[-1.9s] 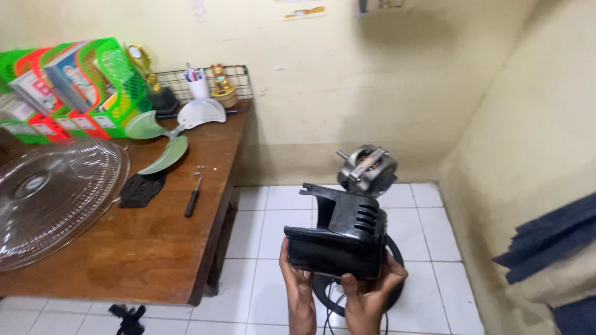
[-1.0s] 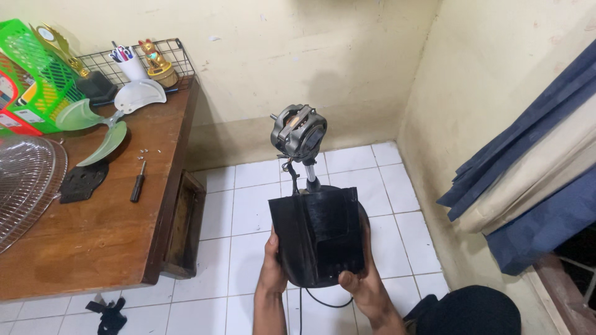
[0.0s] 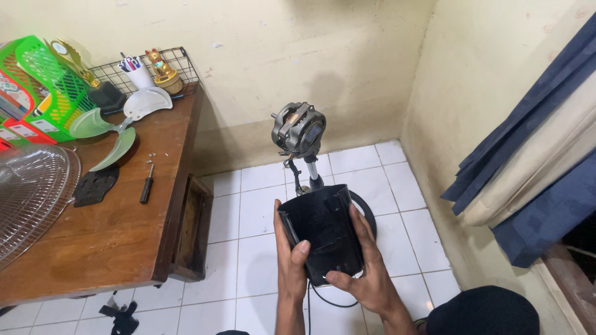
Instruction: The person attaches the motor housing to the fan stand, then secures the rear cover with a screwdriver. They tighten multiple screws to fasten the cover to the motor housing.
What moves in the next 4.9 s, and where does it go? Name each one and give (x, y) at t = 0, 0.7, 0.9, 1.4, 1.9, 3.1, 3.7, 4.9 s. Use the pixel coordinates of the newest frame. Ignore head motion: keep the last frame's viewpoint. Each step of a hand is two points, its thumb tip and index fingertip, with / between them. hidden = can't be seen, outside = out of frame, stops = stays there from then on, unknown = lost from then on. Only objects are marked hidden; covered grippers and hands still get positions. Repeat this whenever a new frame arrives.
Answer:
black plastic motor housing: (321, 233) (320, 226) (320, 218) (321, 218) (340, 229) (342, 219) (344, 223) (328, 217)
left hand: (305, 242)/(280, 204) (344, 266)/(295, 230) (335, 258)/(292, 222) (335, 266)/(291, 231) (358, 274)/(301, 239) (333, 246)/(302, 191) (335, 251)/(305, 195) (337, 257)/(300, 227)
right hand: (325, 278)/(352, 206) (316, 281)/(363, 219) (327, 287)/(371, 217) (354, 265)/(376, 214) (346, 271)/(378, 218) (348, 259)/(380, 200) (353, 260)/(383, 204) (365, 250)/(381, 209)

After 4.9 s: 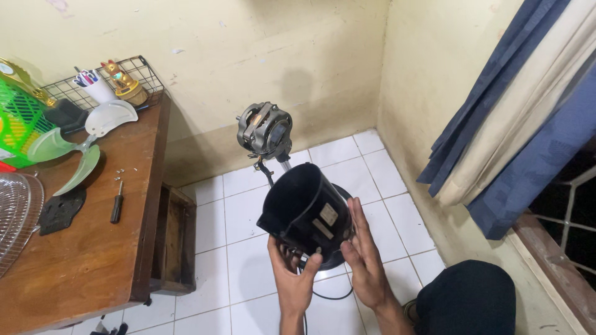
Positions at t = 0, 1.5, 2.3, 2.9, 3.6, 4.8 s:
black plastic motor housing: (305, 214) (375, 209) (368, 208) (379, 216) (368, 218) (309, 214)
metal fan motor on stand: (264, 130) (264, 130) (271, 129) (267, 131) (278, 142) (278, 121)
small wired oscillation motor: hidden (288, 196) (273, 184) (263, 177) stops
left hand: (318, 254)/(281, 227) (286, 207)/(271, 193) (292, 168)/(289, 163) (278, 157)/(283, 154) (285, 157)/(295, 160) (296, 143)/(269, 104)
right hand: (343, 243)/(356, 201) (395, 241)/(413, 199) (388, 236)/(403, 202) (404, 243)/(407, 203) (391, 241)/(404, 207) (325, 221)/(317, 166)

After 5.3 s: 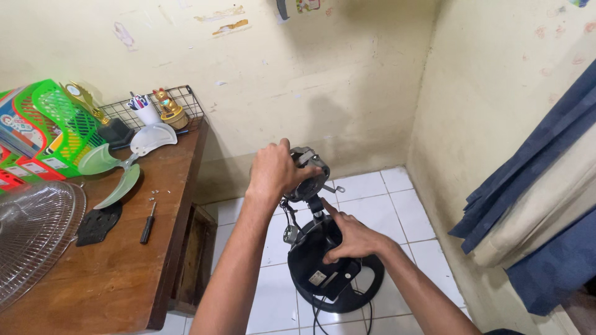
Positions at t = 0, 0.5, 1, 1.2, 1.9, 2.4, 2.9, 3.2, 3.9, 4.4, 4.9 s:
black plastic motor housing: (324, 259) (349, 247) (353, 241) (352, 251) (374, 272) (413, 258) (373, 222) (361, 203) (342, 193) (336, 190) (339, 194)
small wired oscillation motor: (292, 234) (292, 234) (308, 236) (309, 239) (308, 251) (361, 239) hidden hidden hidden hidden (285, 213)
left hand: (320, 172)/(285, 157) (260, 172)/(255, 173) (312, 246)/(303, 225) (310, 244)/(291, 222) (314, 250)/(288, 229) (357, 246)/(352, 228) (333, 216)/(333, 211) (320, 197)/(322, 193) (318, 215)/(309, 200) (279, 197)/(270, 178) (298, 213)/(273, 184)
right hand: (328, 263)/(327, 199) (358, 252)/(355, 187) (360, 243)/(342, 186) (363, 253)/(335, 197) (391, 288)/(382, 220) (432, 306)/(451, 241) (381, 263)/(408, 204) (368, 241)/(398, 188) (348, 228)/(378, 180) (341, 223)/(375, 180) (343, 228)/(377, 180)

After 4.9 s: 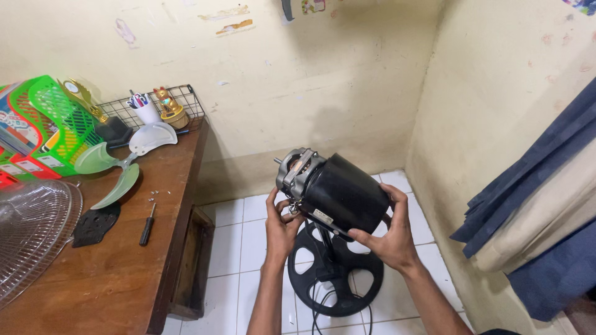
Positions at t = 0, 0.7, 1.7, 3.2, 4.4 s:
black plastic motor housing: (345, 197) (342, 194) (341, 188) (383, 229) (370, 196)
small wired oscillation motor: (290, 216) (294, 217) (312, 226) (347, 224) hidden
left hand: (302, 216)/(277, 186) (308, 221)/(283, 192) (279, 170)/(280, 152) (351, 223)/(343, 216) (313, 227)/(304, 221)
right hand: (349, 232)/(383, 185) (345, 232)/(381, 181) (354, 216)/(371, 163) (418, 254)/(400, 202) (392, 223)/(399, 183)

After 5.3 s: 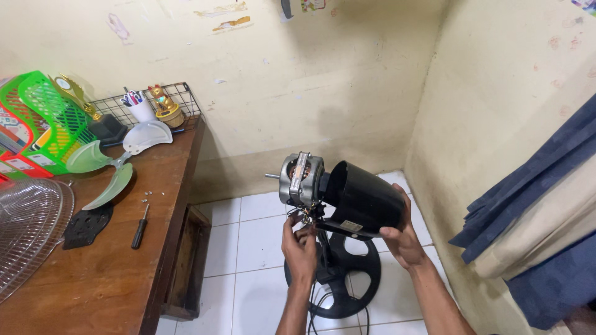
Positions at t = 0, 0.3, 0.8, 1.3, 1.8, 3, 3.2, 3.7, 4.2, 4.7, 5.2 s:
black plastic motor housing: (363, 200) (365, 200) (365, 205) (365, 205) (362, 200) (336, 190) (335, 190) (329, 186) (328, 181) (324, 180) (321, 171)
metal fan motor on stand: (301, 179) (301, 179) (301, 179) (301, 179) (301, 179) (297, 176) (297, 170) hidden hidden hidden (301, 192)
left hand: (312, 229)/(298, 217) (316, 224)/(302, 215) (315, 234)/(311, 223) (316, 230)/(312, 220) (319, 228)/(316, 217) (293, 168)/(300, 152) (289, 166)/(297, 153) (284, 168)/(293, 150) (300, 172)/(291, 157) (308, 178)/(286, 162) (320, 191)/(296, 156)
right hand: (382, 233)/(393, 187) (381, 234)/(396, 187) (381, 238)/(395, 190) (377, 241)/(398, 192) (374, 237)/(396, 188) (352, 220)/(370, 165) (349, 221)/(366, 167) (348, 211)/(355, 152) (338, 210)/(345, 152) (294, 216)/(330, 154) (323, 214)/(325, 147)

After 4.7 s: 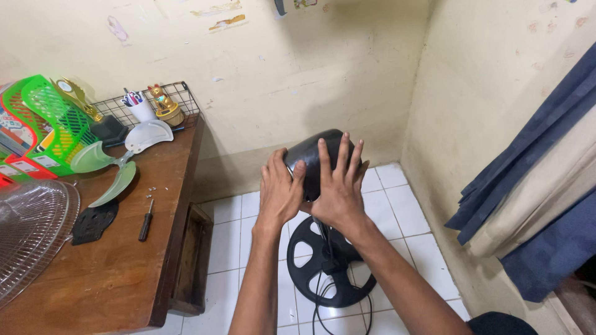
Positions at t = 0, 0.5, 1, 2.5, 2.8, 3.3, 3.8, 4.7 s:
black plastic motor housing: (319, 165) (316, 156) (325, 156) (319, 154) (318, 154) (307, 156) stops
metal fan motor on stand: hidden (297, 179) (314, 188) (314, 191) (316, 191) hidden hidden (303, 178)
left hand: (303, 162)/(282, 150) (316, 175)/(292, 143) (320, 175)/(309, 128) (327, 169)/(297, 130) (330, 169)/(299, 130) (328, 164)/(285, 136) (328, 162)/(292, 127) (319, 173)/(297, 135)
right hand: (292, 201)/(324, 139) (319, 198)/(319, 133) (339, 211)/(342, 207) (323, 202)/(315, 205) (323, 197)/(315, 199) (318, 194)/(310, 192) (349, 197)/(344, 192) (341, 155)/(336, 143)

